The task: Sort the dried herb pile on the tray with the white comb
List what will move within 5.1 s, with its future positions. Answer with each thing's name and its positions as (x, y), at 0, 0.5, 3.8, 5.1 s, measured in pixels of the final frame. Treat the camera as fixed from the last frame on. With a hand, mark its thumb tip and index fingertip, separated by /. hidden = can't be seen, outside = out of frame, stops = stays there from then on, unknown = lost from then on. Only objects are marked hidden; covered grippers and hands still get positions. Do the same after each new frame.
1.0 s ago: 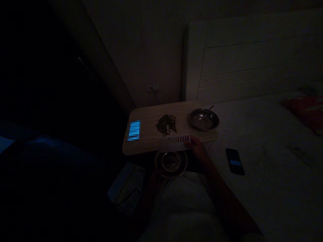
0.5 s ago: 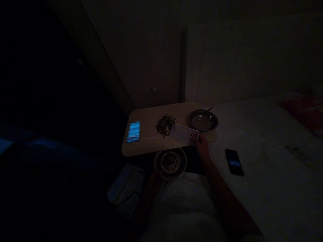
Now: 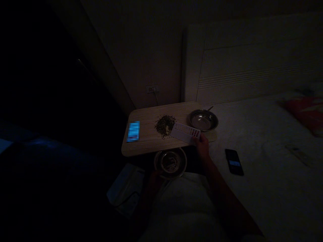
white slotted plastic comb: (186, 133) (186, 134) (180, 134) (176, 143)
right hand: (193, 137)/(193, 133) (195, 137)/(195, 133) (188, 136)/(187, 131) (185, 141)/(183, 138)

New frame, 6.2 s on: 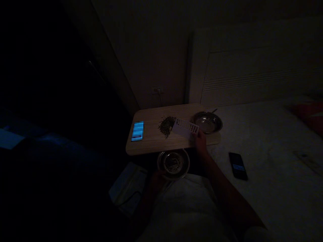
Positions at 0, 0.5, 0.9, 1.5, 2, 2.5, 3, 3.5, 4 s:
white slotted plastic comb: (185, 129) (188, 125) (177, 135) (184, 128) (182, 125) (183, 126) (183, 128) (183, 130) (183, 131)
right hand: (193, 132)/(192, 129) (194, 130)/(195, 126) (185, 137)/(183, 134) (191, 131)/(191, 127) (189, 128)/(188, 125) (189, 129)/(188, 126) (190, 130)/(189, 128) (190, 132)/(190, 129) (190, 134)/(189, 130)

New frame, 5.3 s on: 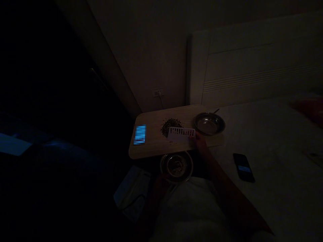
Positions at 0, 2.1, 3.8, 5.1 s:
white slotted plastic comb: (182, 135) (188, 148) (195, 146) (195, 147)
left hand: (169, 177)/(167, 172) (169, 175)/(168, 170) (170, 174)/(170, 170) (148, 139)/(141, 135)
right hand: (189, 137)/(188, 134) (196, 151)/(194, 147) (199, 152)/(199, 150) (191, 168)/(188, 160)

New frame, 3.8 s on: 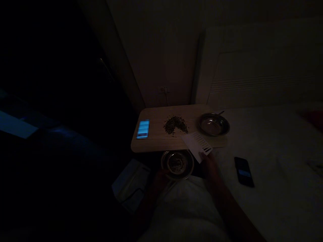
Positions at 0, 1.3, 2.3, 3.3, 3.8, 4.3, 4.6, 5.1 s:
white slotted plastic comb: (197, 146) (197, 146) (197, 146) (197, 145) (196, 135) (188, 131) stops
left hand: (169, 171)/(170, 166) (150, 134)/(144, 130) unknown
right hand: (201, 152)/(201, 150) (191, 167)/(189, 159) (191, 168)/(189, 158) (205, 150)/(205, 152) (208, 140)/(206, 137) (200, 134)/(198, 132) (198, 134)/(196, 134) (199, 136)/(198, 137)

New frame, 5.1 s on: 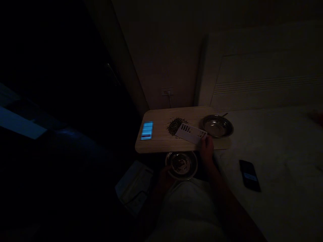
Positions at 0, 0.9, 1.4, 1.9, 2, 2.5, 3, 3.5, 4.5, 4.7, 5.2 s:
white slotted plastic comb: (191, 134) (191, 134) (191, 135) (190, 135) (189, 135) (190, 135) (193, 132) (193, 132) (192, 134) (192, 135) (189, 146)
left hand: (175, 174)/(169, 168) (173, 174)/(168, 168) (173, 171)/(170, 166) (174, 170)/(171, 165) (173, 170)/(171, 166) (174, 176)/(169, 167) (171, 170)/(169, 165) (171, 170)/(169, 165) (172, 166)/(173, 162) stops

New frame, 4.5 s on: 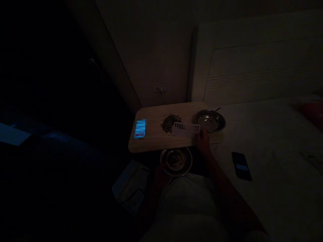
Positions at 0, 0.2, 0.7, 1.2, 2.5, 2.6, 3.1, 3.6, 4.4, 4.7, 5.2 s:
white slotted plastic comb: (186, 130) (186, 131) (183, 142) (201, 127) (187, 127) (188, 127) (188, 127) (189, 128) (188, 131) (186, 133) (184, 137)
right hand: (196, 132)/(197, 131) (197, 133)/(197, 131) (194, 139)/(195, 139) (207, 134)/(209, 129) (196, 133)/(195, 125) (197, 133)/(196, 126) (196, 133)/(195, 126) (198, 133)/(196, 127) (197, 136)/(195, 131) (196, 136)/(194, 131) (194, 138)/(192, 133)

